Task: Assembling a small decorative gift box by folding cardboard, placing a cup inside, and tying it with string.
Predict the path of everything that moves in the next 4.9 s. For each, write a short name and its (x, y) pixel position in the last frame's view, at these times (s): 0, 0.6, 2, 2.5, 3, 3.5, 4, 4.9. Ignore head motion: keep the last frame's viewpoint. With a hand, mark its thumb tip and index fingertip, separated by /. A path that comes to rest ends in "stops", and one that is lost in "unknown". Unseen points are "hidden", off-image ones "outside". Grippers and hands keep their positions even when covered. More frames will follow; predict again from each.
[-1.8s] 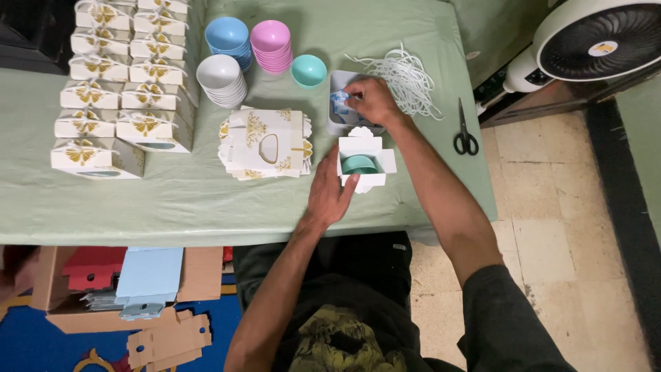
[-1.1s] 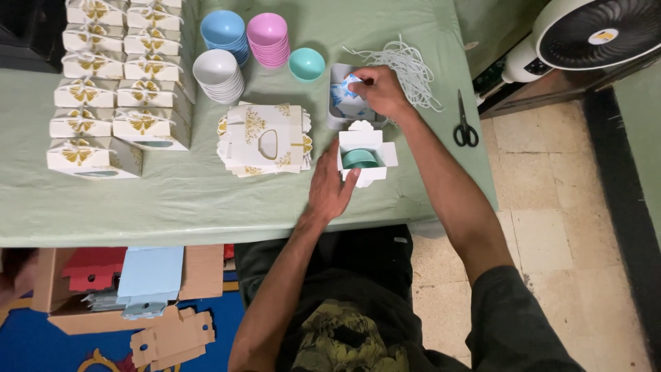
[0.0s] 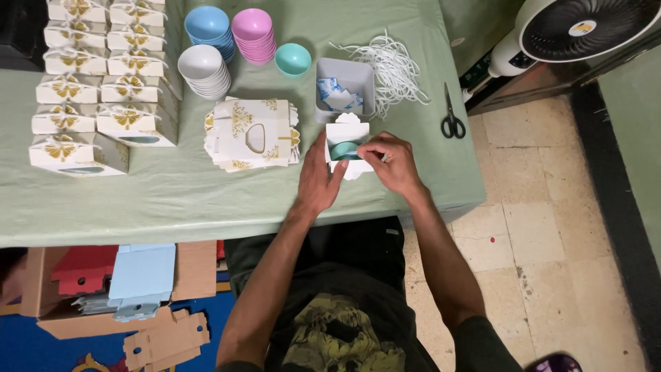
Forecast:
white string: hidden hidden (408, 160) (404, 153) (399, 167) (397, 166) (422, 144) (415, 180)
left hand: (347, 162)/(326, 132) (346, 161)/(324, 132) (347, 162)/(325, 131) (347, 161)/(324, 131) (346, 164)/(327, 132) (345, 170)/(316, 134) (345, 177)/(312, 145) (374, 163)/(365, 154)
right hand: (363, 151)/(358, 151) (372, 145)/(369, 137) (427, 157)/(426, 153) (415, 162)/(409, 156) (431, 150)/(424, 148) (411, 151)/(411, 145) (452, 150)/(457, 147) (415, 161)/(424, 161)

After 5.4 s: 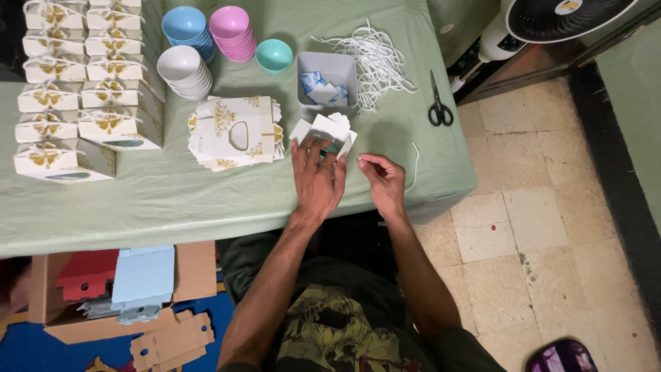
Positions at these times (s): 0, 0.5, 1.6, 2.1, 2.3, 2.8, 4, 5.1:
teal cup: (329, 149) (329, 150) (331, 152) hidden hidden hidden (327, 148) (315, 149)
white string: (414, 177) (409, 180) (407, 180) (406, 181) (406, 181) (407, 181) (395, 175) (391, 177)
left hand: (344, 157)/(336, 162) (342, 157)/(336, 164) (343, 171)/(346, 165) (349, 156)/(347, 156) (349, 155)/(348, 154) (349, 154)/(348, 153) (315, 145)/(311, 118) (307, 143)/(298, 131)
right hand: (359, 162)/(362, 154) (347, 161)/(349, 156) (349, 162)/(358, 146) (350, 160)/(359, 140) (352, 160)/(358, 138) (354, 162)/(359, 137) (336, 144)/(330, 139) (320, 143)/(315, 141)

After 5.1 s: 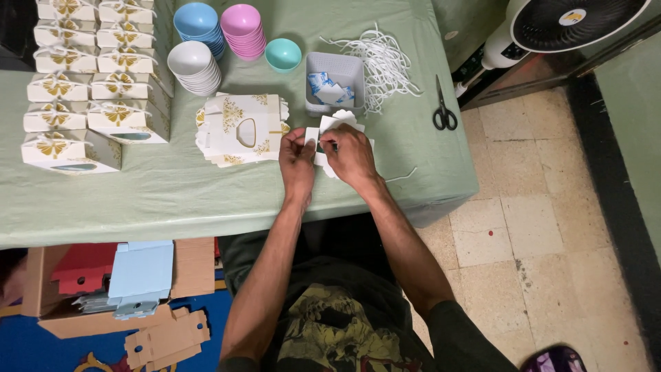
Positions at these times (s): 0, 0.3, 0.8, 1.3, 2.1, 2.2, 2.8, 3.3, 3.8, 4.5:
white and gold gift box: (332, 145) (331, 143) (331, 144) (333, 144) (335, 145) (336, 144) (341, 148) (345, 150) (354, 154) (355, 155)
teal cup: (320, 149) (320, 148) hidden hidden hidden hidden (337, 150) (342, 152) (350, 157) (351, 158)
white string: (395, 179) (394, 179) (394, 178) (394, 178) (396, 184) (317, 147) (336, 145) (341, 149) (340, 154) (344, 155)
left hand: (312, 142)/(304, 130) (312, 141)/(306, 131) (311, 152)/(318, 143) (309, 148)/(316, 146) (311, 152)/(313, 156) (308, 147)/(306, 152) (308, 149)/(310, 150) (309, 149)/(312, 150) (301, 159)/(303, 161) (287, 163)/(289, 165)
right hand: (325, 143)/(320, 141) (324, 142)/(319, 141) (323, 144)/(320, 141) (323, 144)/(321, 143) (324, 147)/(320, 144) (325, 146)/(321, 143) (344, 141)/(346, 124) (351, 173)/(369, 123) (365, 186)/(378, 132) (393, 175)/(397, 161)

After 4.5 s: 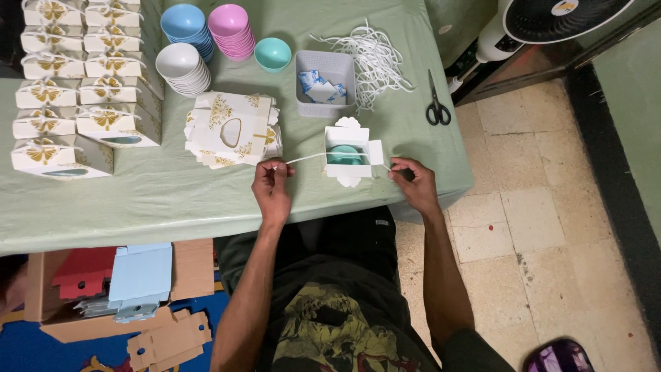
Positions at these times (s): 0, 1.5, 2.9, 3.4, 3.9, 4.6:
white string: (337, 154) (345, 148) hidden (300, 186) (374, 172) (375, 176)
left hand: (280, 164)/(282, 165) (348, 182)/(323, 141) (340, 152)/(335, 148) (351, 151)/(339, 143) (349, 148)/(337, 145) (348, 152)/(340, 157)
right hand: (388, 173)/(391, 158) (353, 176)/(360, 148) (353, 152)/(360, 134) (354, 153)/(368, 124) (358, 129)/(349, 122) (355, 139)/(359, 124)

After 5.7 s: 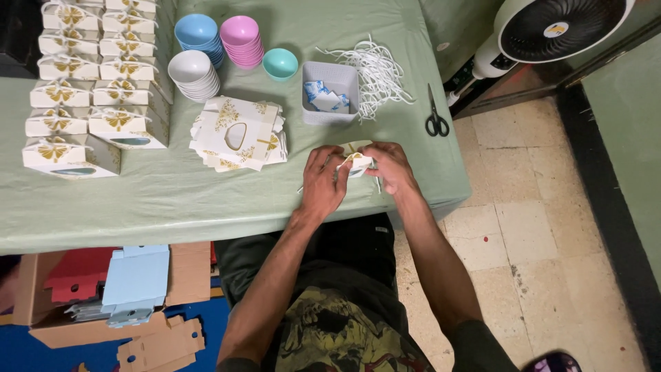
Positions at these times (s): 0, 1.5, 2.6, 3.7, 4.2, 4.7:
white string: (378, 184) (376, 177) (376, 177) (373, 177) (371, 176) (291, 170)
left hand: (347, 161)/(344, 167) (352, 150)/(343, 157) (348, 151)/(343, 157) (344, 151)/(342, 154) (339, 146)/(337, 149) (339, 142)/(336, 144)
right hand: (359, 150)/(359, 154) (351, 145)/(361, 151) (355, 147)/(366, 149) (347, 148)/(356, 150) (343, 142)/(353, 148) (342, 145)/(351, 149)

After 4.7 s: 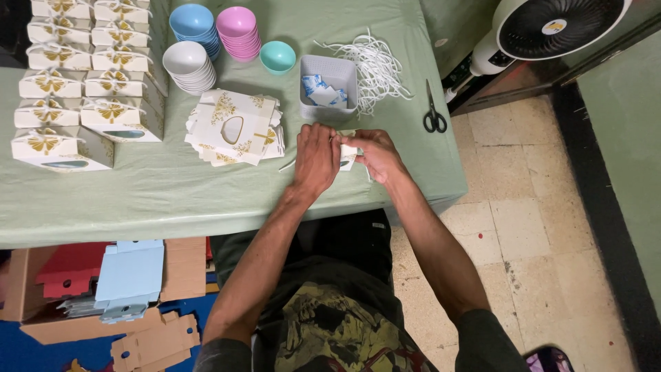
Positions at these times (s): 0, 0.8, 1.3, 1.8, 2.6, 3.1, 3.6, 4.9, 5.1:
right hand: (340, 140)/(349, 144) (347, 133)/(352, 141) (349, 130)/(355, 136) (345, 137)/(347, 142) (345, 140)/(354, 141) (341, 139)/(349, 143) (339, 141)/(345, 142) (345, 143)/(346, 147) (345, 136)/(351, 144)

